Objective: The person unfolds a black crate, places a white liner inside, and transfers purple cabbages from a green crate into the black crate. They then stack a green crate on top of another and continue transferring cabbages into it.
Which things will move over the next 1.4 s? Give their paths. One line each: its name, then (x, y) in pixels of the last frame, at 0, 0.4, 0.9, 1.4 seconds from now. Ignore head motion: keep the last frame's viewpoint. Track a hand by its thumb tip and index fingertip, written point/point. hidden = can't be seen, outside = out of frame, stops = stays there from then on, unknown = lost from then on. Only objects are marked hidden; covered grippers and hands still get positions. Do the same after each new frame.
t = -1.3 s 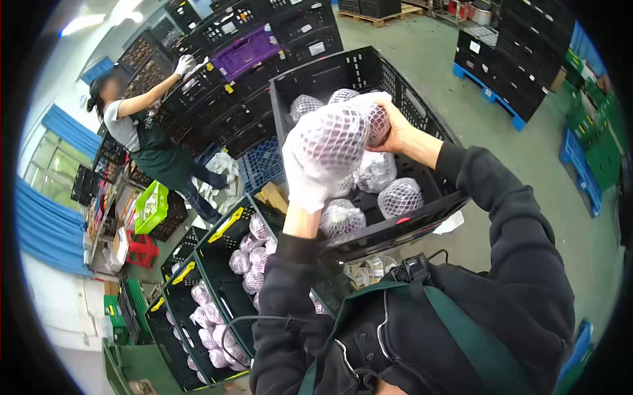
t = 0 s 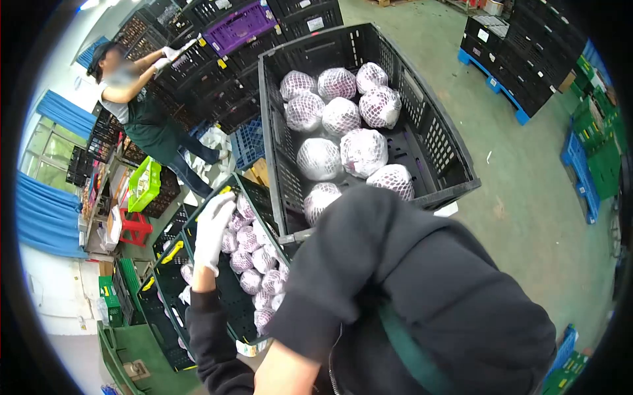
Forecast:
left hand: (231, 207)/(232, 196) (259, 276)/(261, 266) (260, 306)/(264, 302) (289, 265)/(273, 260)
right hand: outside (357, 102)/(351, 100) (190, 259)/(186, 247) (257, 242)/(247, 222)

